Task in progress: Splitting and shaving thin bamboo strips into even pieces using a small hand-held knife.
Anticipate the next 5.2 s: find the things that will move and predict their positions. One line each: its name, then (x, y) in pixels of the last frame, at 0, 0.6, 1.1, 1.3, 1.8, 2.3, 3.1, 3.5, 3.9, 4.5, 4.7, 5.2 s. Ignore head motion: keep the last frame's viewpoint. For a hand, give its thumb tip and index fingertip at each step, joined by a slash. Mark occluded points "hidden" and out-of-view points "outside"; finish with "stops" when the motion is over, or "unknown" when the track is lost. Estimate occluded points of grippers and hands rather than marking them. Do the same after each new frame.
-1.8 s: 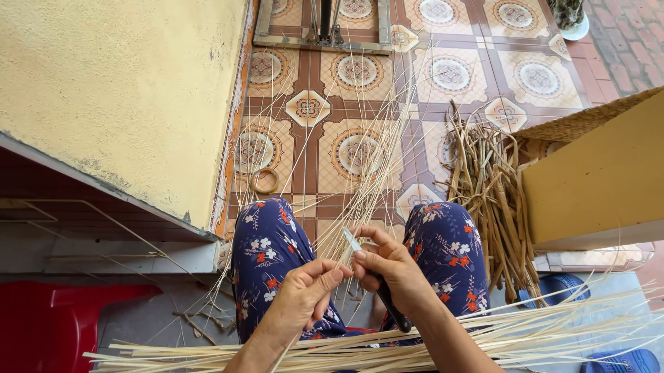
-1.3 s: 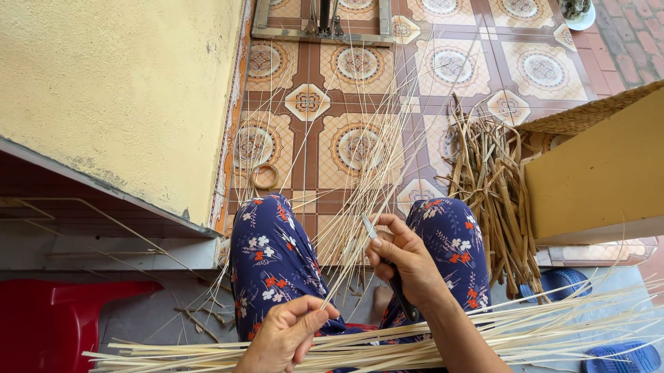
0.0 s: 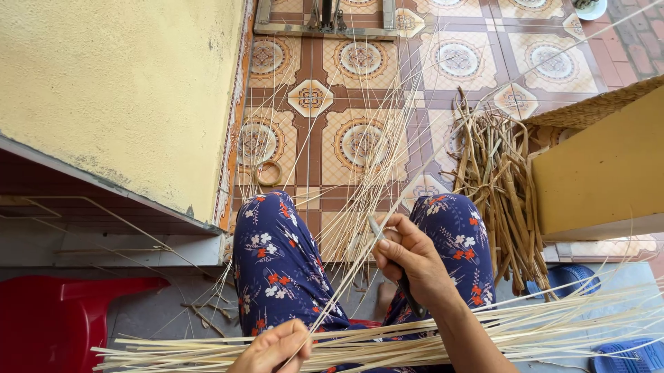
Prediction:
small black-handled knife: (396, 266) (371, 274) (403, 261) (408, 258) (384, 275) (406, 250) (380, 268) (415, 237) (437, 207) (468, 200) (492, 190) (365, 299)
thin bamboo strip: (368, 249) (353, 257) (371, 249) (371, 251) (358, 255) (363, 254) (354, 254) (361, 256) (351, 261) (337, 276) (269, 291) (345, 220)
left hand: (298, 332)/(302, 351) (343, 265)/(348, 282) (312, 321)/(313, 342) (286, 350)/(285, 368) (354, 256)/(357, 271) (315, 316)/(319, 332) (344, 264)/(351, 272) (309, 317)/(314, 331) (273, 336)/(278, 346) (241, 344)/(241, 353) (234, 337)/(238, 344) (365, 154)/(368, 165)
right hand: (382, 241)/(374, 227) (358, 262)/(349, 244) (389, 235)/(382, 225) (394, 232)/(390, 223) (366, 253)/(360, 245) (391, 227)/(384, 217) (366, 246)/(362, 235) (402, 209)/(397, 203) (433, 184)/(428, 180) (466, 166)/(463, 162) (495, 152)/(490, 148) (340, 267)/(327, 266)

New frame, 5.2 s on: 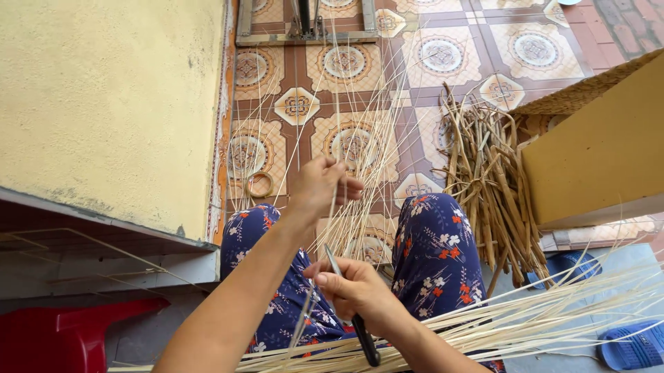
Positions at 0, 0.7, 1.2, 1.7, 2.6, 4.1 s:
small black-handled knife: (352, 307) (398, 199) (377, 213) (374, 222) (412, 180) (416, 221)
thin bamboo strip: (328, 228) (319, 255) (341, 228) (343, 232) (333, 242) (384, 235)
left hand: (343, 161)/(348, 172) (328, 232)/(336, 235) (345, 221)/(349, 217) (345, 215)/(347, 218) (338, 230)/(337, 224) (356, 289)/(384, 271)
right hand: (325, 276)/(312, 276) (389, 166)/(385, 162) (352, 190)/(356, 195) (352, 197)/(354, 204) (407, 147)/(403, 151) (403, 183)/(395, 194)

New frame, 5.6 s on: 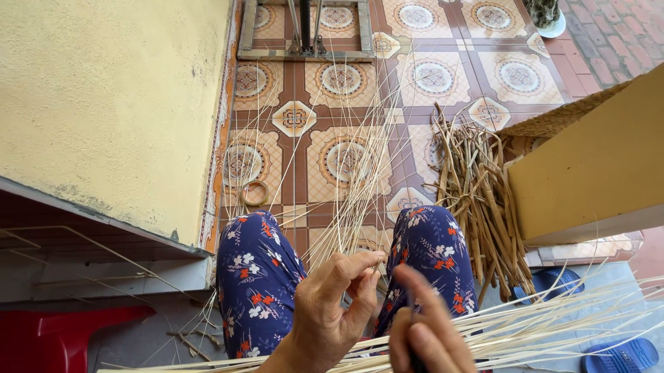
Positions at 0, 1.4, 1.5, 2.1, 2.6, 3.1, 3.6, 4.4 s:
small black-handled knife: (413, 321) (402, 321) (402, 322) (411, 318) (386, 331) (385, 336) (386, 317) (384, 331)
thin bamboo strip: (380, 267) (384, 261) (385, 261) (390, 262) (374, 257) (368, 289) (363, 286) (362, 290)
left hand: (377, 278)/(377, 256) (382, 279)/(380, 258) (382, 278)/(380, 259) (382, 275)/(380, 261) (365, 284)/(364, 259) (341, 369)/(340, 356) (296, 294)/(321, 290) (345, 310)/(345, 313)
right hand: (425, 324)/(410, 275) (407, 302)/(393, 262) (407, 301)/(392, 262) (412, 295)/(393, 258) (378, 295)/(374, 261) (377, 314)/(360, 279) (371, 298)/(364, 267) (369, 306)/(357, 278)

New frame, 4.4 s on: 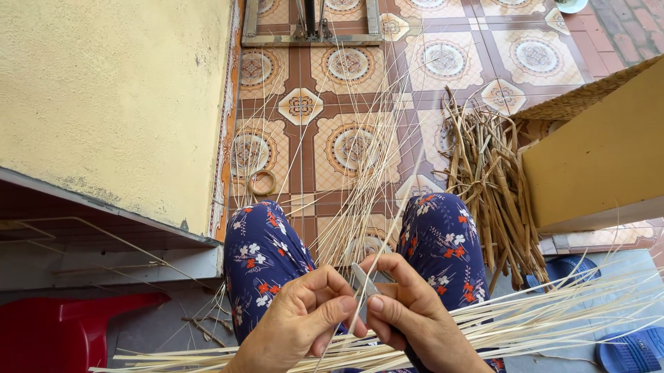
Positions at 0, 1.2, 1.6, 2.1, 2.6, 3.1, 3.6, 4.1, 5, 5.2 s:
small black-handled knife: (389, 323) (397, 313) (385, 312) (391, 318) (391, 315) (391, 311) (399, 301) (394, 301) (409, 284) (396, 292)
thin bamboo strip: (366, 282) (369, 266) (360, 278) (362, 275) (360, 280) (367, 267) (368, 266) (365, 266) (370, 261) (368, 257)
left hand: (349, 302)/(349, 305) (333, 307)/(329, 305) (342, 280)/(356, 288) (352, 277)/(358, 276) (339, 284)/(348, 285) (349, 295)/(348, 303) (316, 322)/(316, 327) (340, 300)/(344, 282) (299, 317)/(303, 300) (322, 310)/(330, 292)
right hand: (374, 298)/(362, 269) (372, 280)/(363, 268) (363, 290)/(357, 264) (367, 287)/(358, 262) (368, 281)/(360, 266) (367, 278)/(360, 266) (378, 266)/(372, 260) (374, 268)/(369, 258) (392, 250)/(389, 247) (377, 257)/(374, 253)

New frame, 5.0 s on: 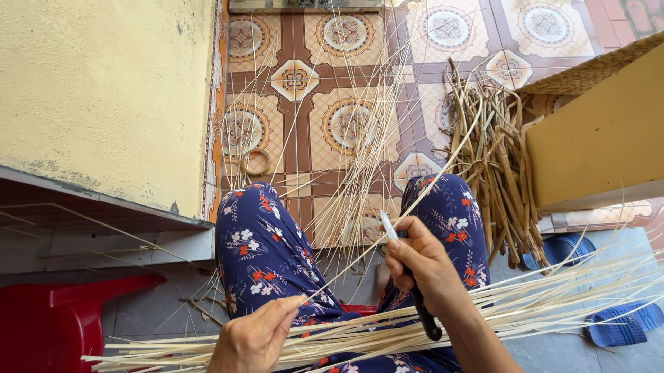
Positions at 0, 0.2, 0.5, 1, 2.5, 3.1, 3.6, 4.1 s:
small black-handled knife: (409, 275) (396, 282) (389, 294) (397, 284) (411, 266) (409, 266) (418, 251) (440, 231)
thin bamboo strip: (368, 251) (366, 247) (365, 244) (366, 250) (365, 247) (371, 240) (357, 245) (353, 241)
left hand: (295, 309)/(300, 291) (319, 302)/(328, 283) (351, 267)/(354, 257) (317, 297)/(325, 271) (285, 316)/(293, 290) (324, 290)/(330, 269) (270, 321)/(279, 300) (243, 320)/(249, 305)
right hand: (392, 239)/(389, 237) (376, 247)/(373, 242) (363, 259)/(356, 248) (378, 245)/(375, 242) (395, 228)/(393, 227) (389, 230)/(384, 223) (399, 215)/(396, 210) (425, 194)/(426, 190)

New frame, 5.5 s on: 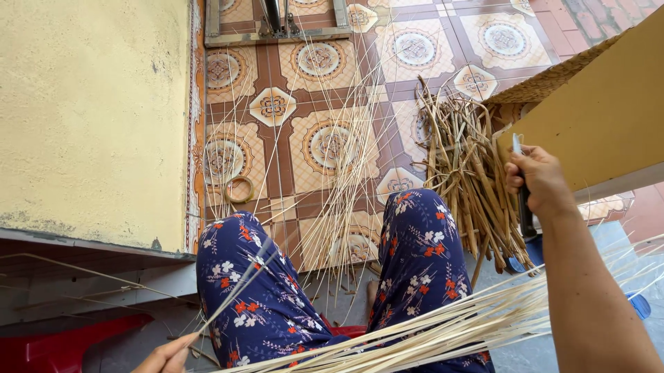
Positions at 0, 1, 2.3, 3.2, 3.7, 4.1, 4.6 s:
small black-handled knife: (523, 186) (380, 201) (366, 220) (439, 226) (445, 302) (407, 308) (379, 244)
thin bamboo strip: (239, 285) (331, 271) (349, 183) hidden hidden hidden hidden
thin bamboo strip: hidden hidden hidden hidden (383, 298) (384, 248) (285, 219)
left hand: (196, 351)/(205, 339) (338, 238)/(344, 229) (348, 191)/(339, 182) (365, 334)/(364, 326) (362, 311)/(360, 313) (342, 278)/(347, 274) (271, 243)/(283, 235)
right hand: (508, 152)/(505, 149) (365, 168)/(353, 171) (345, 191)/(351, 202) (423, 187)/(399, 182) (426, 265)/(402, 263) (386, 268)/(370, 262) (361, 202)/(345, 203)

